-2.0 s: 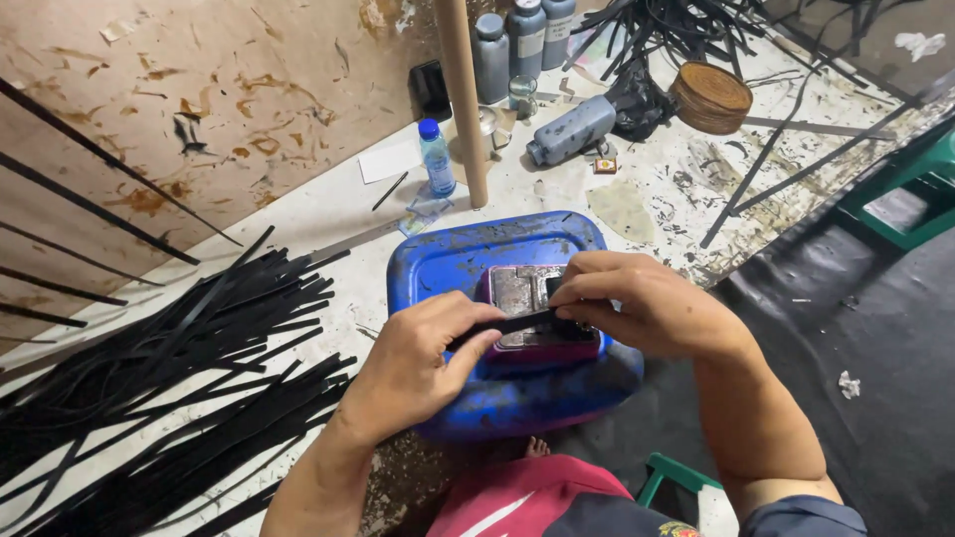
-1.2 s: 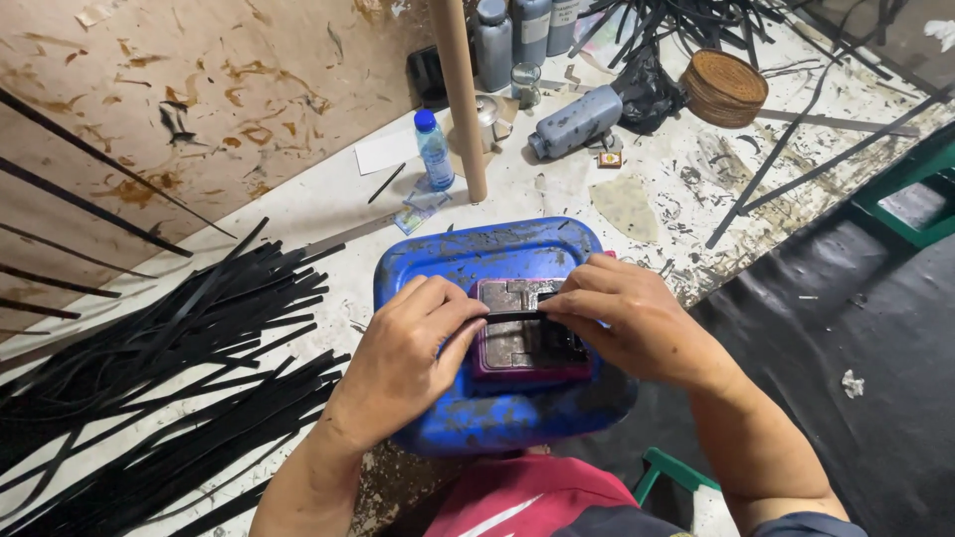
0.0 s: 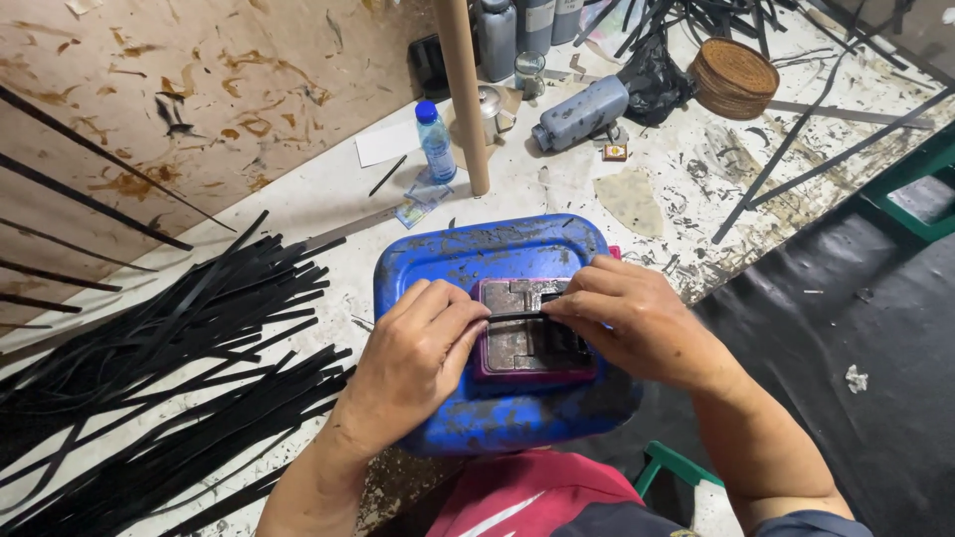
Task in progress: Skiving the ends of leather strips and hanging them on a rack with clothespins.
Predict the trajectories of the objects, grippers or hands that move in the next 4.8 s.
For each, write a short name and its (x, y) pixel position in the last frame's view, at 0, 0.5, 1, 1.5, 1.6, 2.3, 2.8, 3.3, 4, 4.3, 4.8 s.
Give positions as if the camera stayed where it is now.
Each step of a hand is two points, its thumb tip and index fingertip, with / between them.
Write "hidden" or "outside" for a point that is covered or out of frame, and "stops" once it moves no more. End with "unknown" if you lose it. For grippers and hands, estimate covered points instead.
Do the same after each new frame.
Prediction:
black leather strip: (515, 316) (523, 317) (540, 316) (550, 313) (552, 313) (563, 316) stops
left hand: (482, 320)/(486, 316) (492, 321)/(496, 318) (513, 322)/(517, 320) (530, 318)/(529, 322) (533, 316)/(533, 321) (533, 317)/(538, 327) stops
right hand: (555, 314)/(551, 312) (562, 314)/(562, 315) (585, 313)/(583, 317) (579, 314)/(581, 320) (579, 312)/(580, 317) (611, 313)/(608, 316) (610, 315)/(604, 317) (598, 315)/(595, 323) (621, 321)/(620, 326) (592, 320)/(591, 327) (595, 319)/(593, 325)

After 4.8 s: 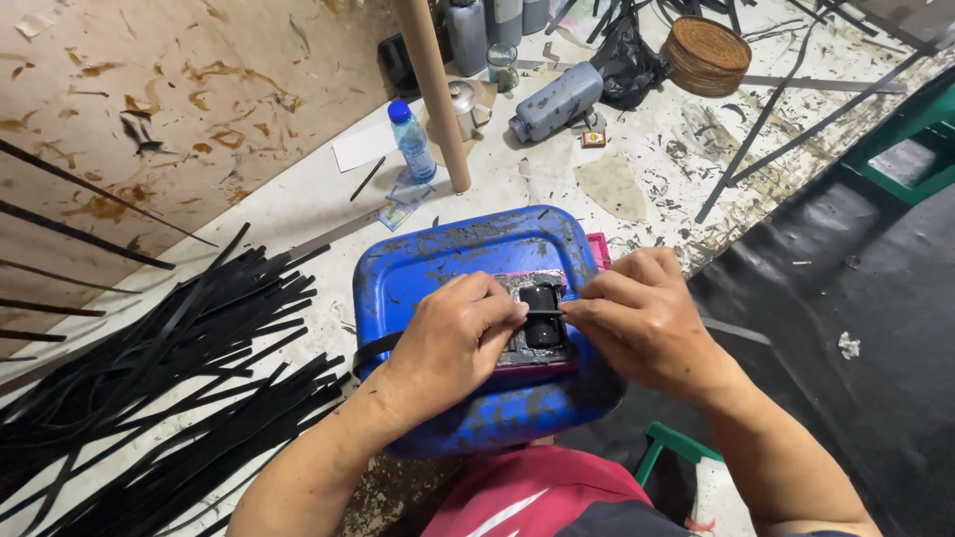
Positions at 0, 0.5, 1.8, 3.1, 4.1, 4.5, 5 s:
right hand: (569, 310)/(569, 316) (567, 309)/(565, 313) (593, 310)/(596, 318) (584, 313)/(585, 321) (580, 319)/(582, 325) (591, 321)/(594, 325) (594, 321)/(596, 326)

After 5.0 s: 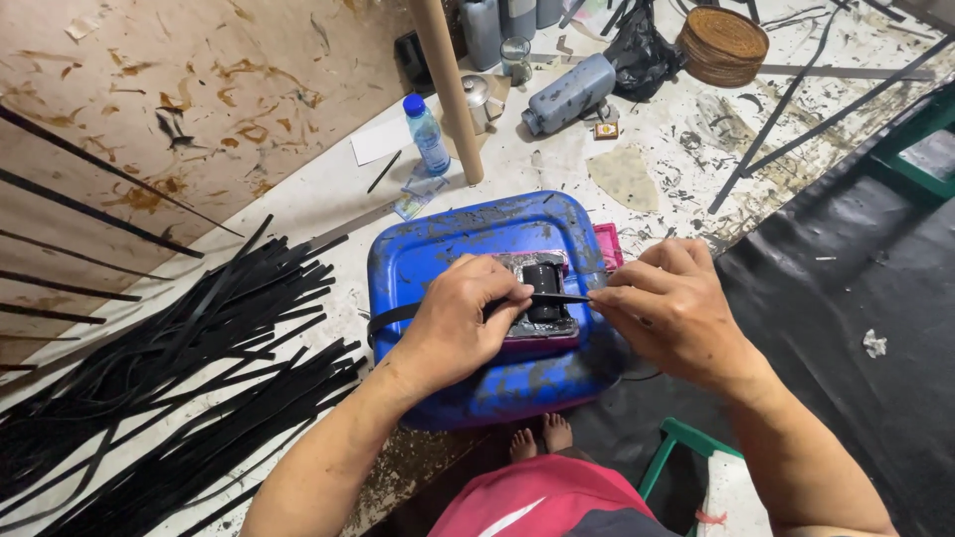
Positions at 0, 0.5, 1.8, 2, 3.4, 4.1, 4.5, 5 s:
right hand: (594, 298)/(597, 303) (596, 296)/(599, 305) (570, 295)/(575, 301) (579, 296)/(586, 304) (568, 294)/(573, 301) stops

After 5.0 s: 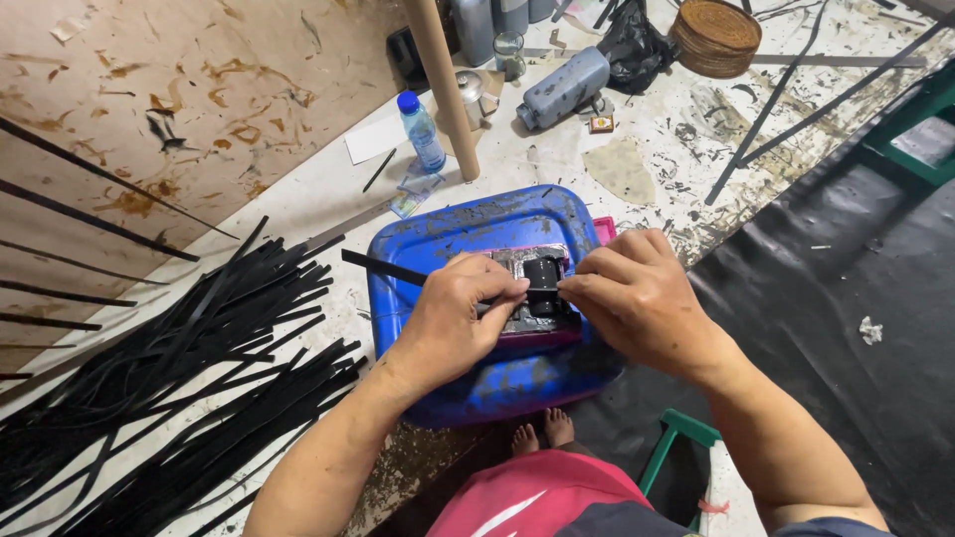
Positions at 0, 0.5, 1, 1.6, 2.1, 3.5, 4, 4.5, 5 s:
black leather strip: (545, 289) (545, 291) (546, 289) (553, 291) (552, 292) (555, 295) (569, 296) (597, 295) (616, 295)
left hand: (519, 297)/(525, 299) (519, 297)/(526, 299) (519, 296)/(526, 298) (521, 298)/(527, 299) (520, 297)/(527, 300) (520, 298)/(534, 300) (516, 301)/(543, 300) (553, 293)/(563, 285) (571, 293)/(574, 278)
right hand: (566, 285)/(571, 295) (565, 287)/(570, 295) (568, 288)/(573, 295) (578, 289)/(583, 296) (577, 288)/(580, 296) (581, 290)/(586, 300) (597, 292)/(598, 300) (629, 293)/(628, 297) (647, 291)/(650, 299)

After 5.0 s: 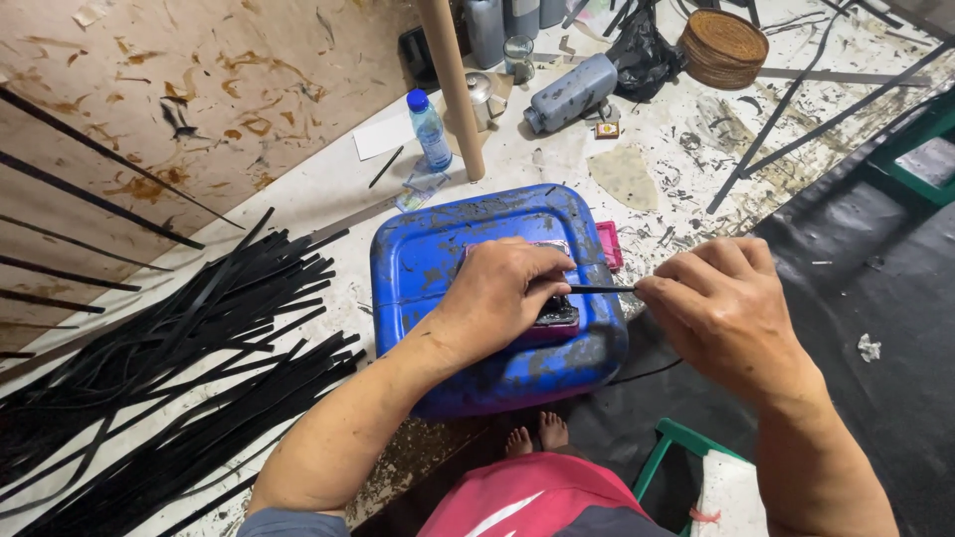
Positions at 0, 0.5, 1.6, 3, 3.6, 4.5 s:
black leather strip: (612, 289) (629, 290) (506, 484) outside outside outside
left hand: (567, 286)/(571, 272) (581, 288)/(587, 269) (484, 491)/(478, 521) outside outside outside
right hand: (642, 286)/(645, 294) (658, 285)/(667, 299) (538, 486)/(539, 479) outside outside outside

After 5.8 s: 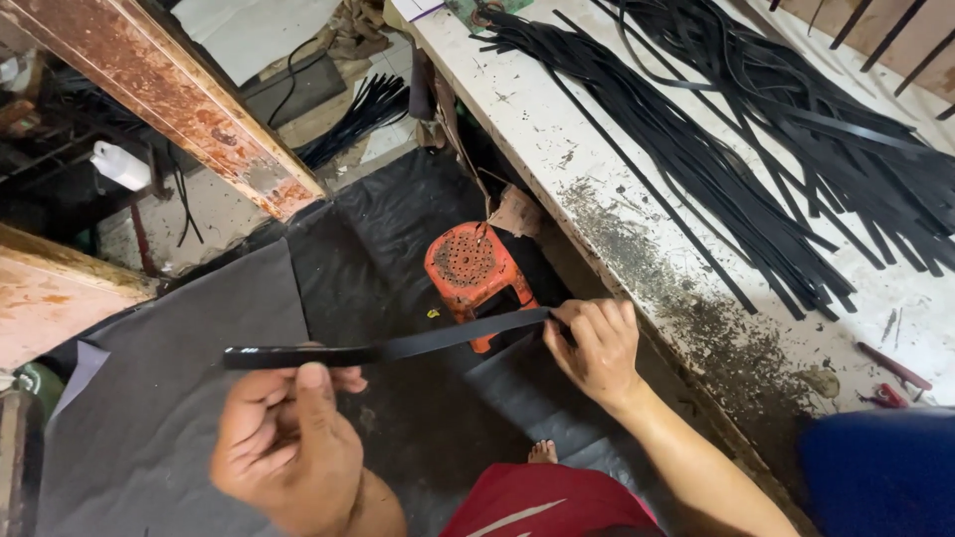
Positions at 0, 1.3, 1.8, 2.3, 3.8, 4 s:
black leather strip: (475, 330) (427, 198) (403, 83) outside outside outside
left hand: (307, 366)/(301, 379) (323, 309)/(331, 322) (329, 220)/(345, 240) (309, 129)/(319, 158) outside outside
right hand: (550, 317)/(563, 322) (481, 146)/(482, 150) (420, 29)/(425, 33) outside outside outside

